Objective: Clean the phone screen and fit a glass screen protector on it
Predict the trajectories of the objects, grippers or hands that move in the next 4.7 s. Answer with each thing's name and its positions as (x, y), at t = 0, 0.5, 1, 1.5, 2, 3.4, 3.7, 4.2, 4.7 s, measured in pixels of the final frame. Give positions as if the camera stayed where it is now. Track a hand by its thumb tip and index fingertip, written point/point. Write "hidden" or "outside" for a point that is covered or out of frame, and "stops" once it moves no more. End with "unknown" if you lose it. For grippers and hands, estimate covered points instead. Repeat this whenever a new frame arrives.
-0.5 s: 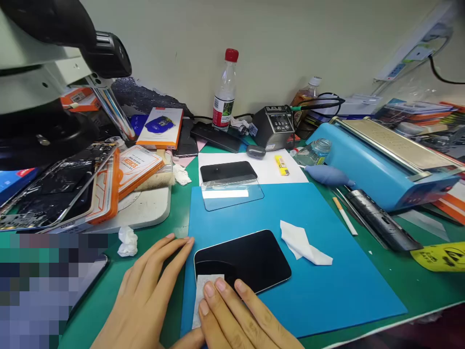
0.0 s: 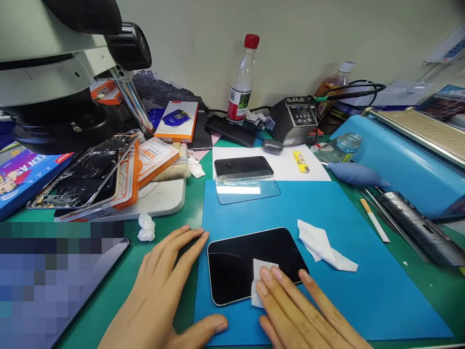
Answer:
small folded white cleaning wipe: (258, 280) (293, 269) (282, 255) (283, 256) (283, 258) (243, 240) (238, 259) (229, 292) (245, 282)
left hand: (207, 292)/(208, 236) (208, 289)/(208, 234) (208, 290)/(209, 233) (205, 289)/(208, 236) (207, 288)/(207, 234) (203, 289)/(209, 235) (193, 288)/(201, 229) (201, 288)/(202, 232) (207, 289)/(204, 229)

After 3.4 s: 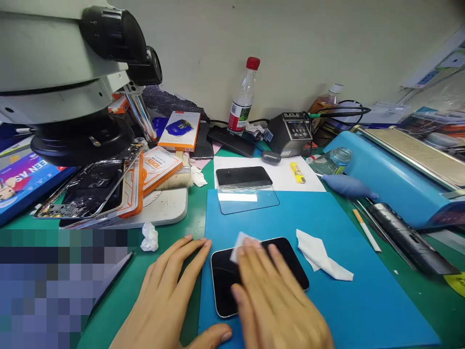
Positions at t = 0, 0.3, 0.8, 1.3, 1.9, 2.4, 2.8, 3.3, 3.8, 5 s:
small folded white cleaning wipe: (245, 250) (240, 269) (232, 303) (248, 292) (252, 256) (264, 252) (279, 251) (283, 246) (285, 252) (289, 287)
left hand: (204, 300)/(211, 245) (194, 300)/(204, 239) (203, 300)/(206, 242) (209, 300)/(208, 239) (210, 292)/(215, 240) (211, 291)/(219, 244) (209, 291)/(217, 243) (210, 291)/(216, 245) (209, 290)/(217, 245) (215, 304)/(218, 245)

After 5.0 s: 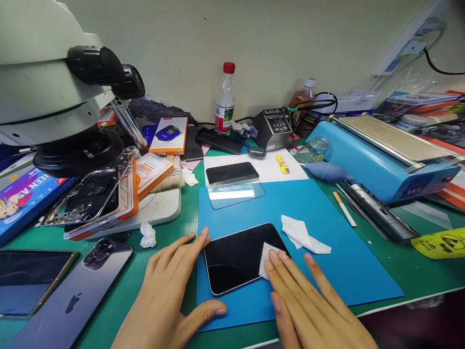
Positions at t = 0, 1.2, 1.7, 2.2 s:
small folded white cleaning wipe: (272, 262) (243, 275) (235, 269) hidden
left hand: (211, 286)/(208, 233) (211, 284)/(208, 231) (209, 284)/(208, 230) (202, 281)/(206, 232)
right hand: (265, 295)/(256, 270) (240, 302)/(229, 275) (234, 298)/(222, 272) unknown

